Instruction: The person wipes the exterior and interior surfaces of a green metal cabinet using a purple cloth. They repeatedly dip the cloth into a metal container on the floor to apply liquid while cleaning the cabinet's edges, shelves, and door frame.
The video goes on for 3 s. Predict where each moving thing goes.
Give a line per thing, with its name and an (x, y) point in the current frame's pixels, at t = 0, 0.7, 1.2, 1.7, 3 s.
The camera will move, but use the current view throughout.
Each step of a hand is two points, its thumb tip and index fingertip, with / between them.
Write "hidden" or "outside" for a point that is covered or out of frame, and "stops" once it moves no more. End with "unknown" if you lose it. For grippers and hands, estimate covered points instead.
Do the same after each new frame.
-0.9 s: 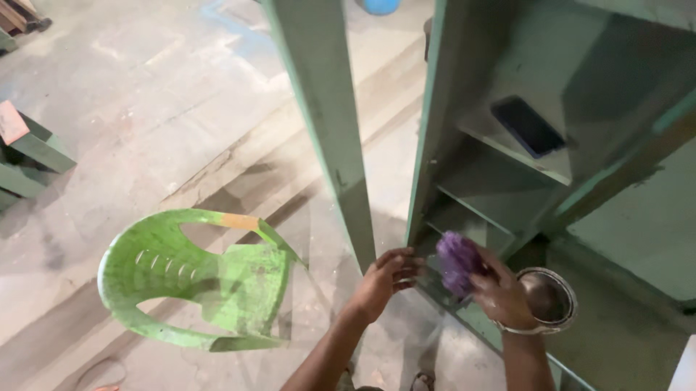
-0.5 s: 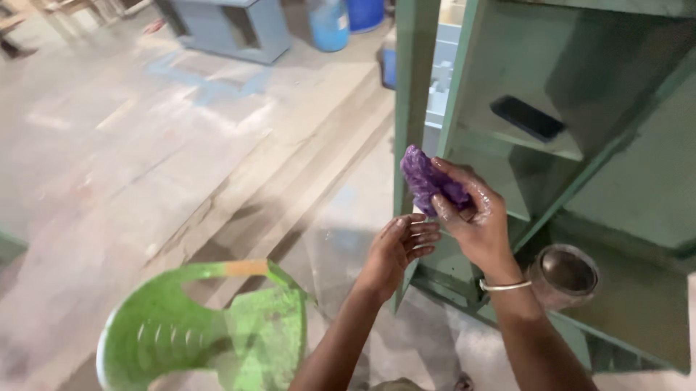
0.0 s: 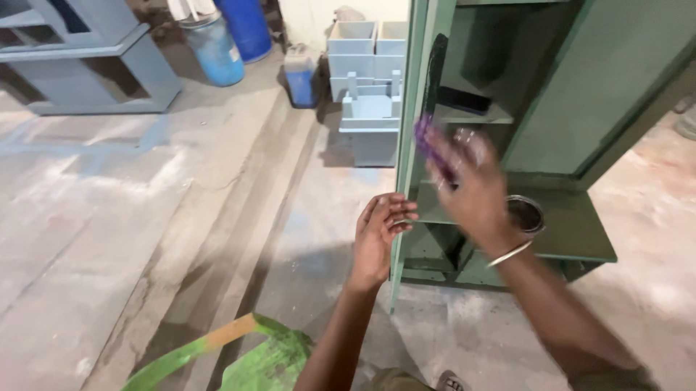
purple cloth: (433, 150) (440, 118) hidden hidden (521, 204)
green cabinet door: (411, 141) (408, 140) (410, 134) (410, 142) (278, 164)
left hand: (383, 201)/(400, 199) (378, 203)/(394, 203) (380, 210)/(396, 210) (387, 220)/(402, 220) (482, 91)/(449, 84)
right hand: (434, 163)/(435, 132) (437, 125)/(447, 90) outside outside (528, 196)/(519, 190)

